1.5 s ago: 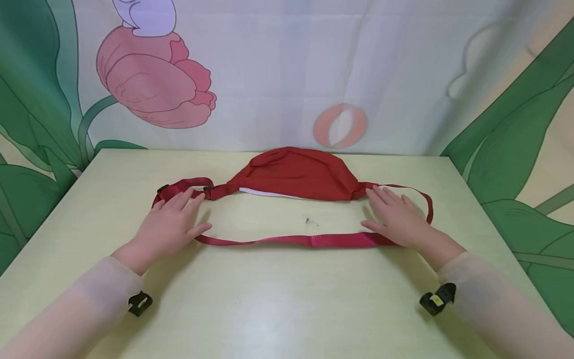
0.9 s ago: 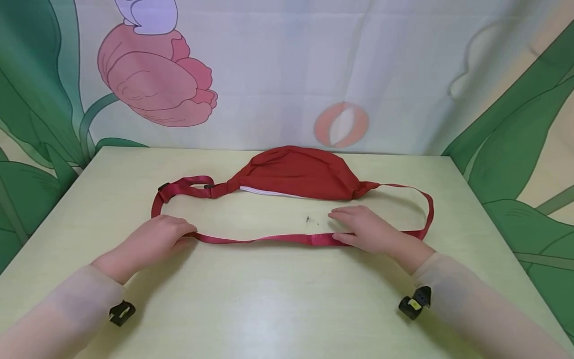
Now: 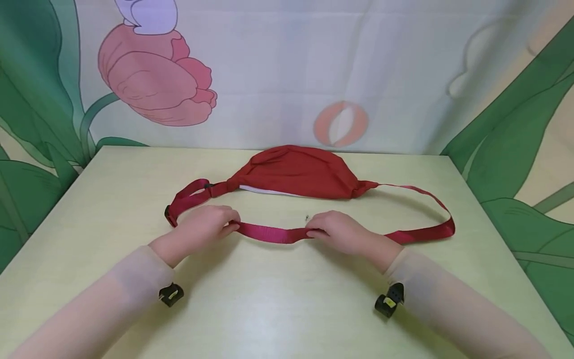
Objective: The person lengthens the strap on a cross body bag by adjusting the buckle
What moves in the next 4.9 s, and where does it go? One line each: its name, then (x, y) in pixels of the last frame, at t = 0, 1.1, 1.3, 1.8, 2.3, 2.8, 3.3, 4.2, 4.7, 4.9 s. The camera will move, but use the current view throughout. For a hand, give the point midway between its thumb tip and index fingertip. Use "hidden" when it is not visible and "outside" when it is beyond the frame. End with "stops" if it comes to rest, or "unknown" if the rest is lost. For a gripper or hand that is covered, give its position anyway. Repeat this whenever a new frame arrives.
left hand: (241, 224) (228, 217) (237, 215) (239, 214) (235, 210) (233, 213) (233, 213) (239, 208) stops
right hand: (306, 232) (305, 209) (274, 212) (254, 213) (246, 211) (242, 212) (240, 213) (250, 203) stops

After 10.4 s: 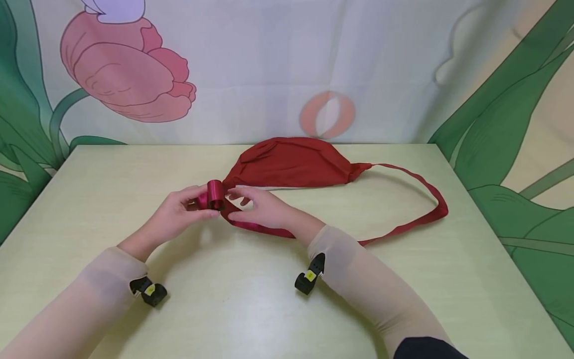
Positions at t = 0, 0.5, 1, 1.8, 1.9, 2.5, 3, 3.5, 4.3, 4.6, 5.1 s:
right hand: (231, 202) (227, 209) (226, 209) (226, 214) (225, 216) (223, 209) (221, 209) (221, 207) (222, 202) stops

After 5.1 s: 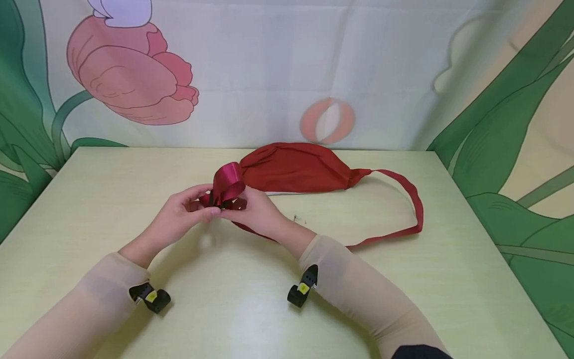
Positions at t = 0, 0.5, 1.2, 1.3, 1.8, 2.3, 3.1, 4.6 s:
left hand: (226, 197) (222, 195) (222, 197) (221, 197) (223, 196) (223, 197) (224, 201) (229, 209)

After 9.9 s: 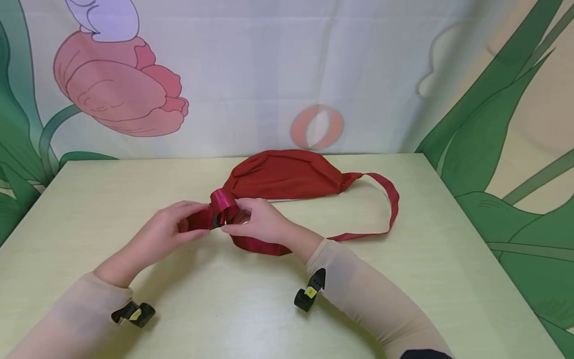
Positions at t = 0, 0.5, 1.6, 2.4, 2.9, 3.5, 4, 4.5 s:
left hand: (216, 218) (214, 219) (215, 221) (219, 219) (214, 221) (205, 223) (219, 223) (215, 224)

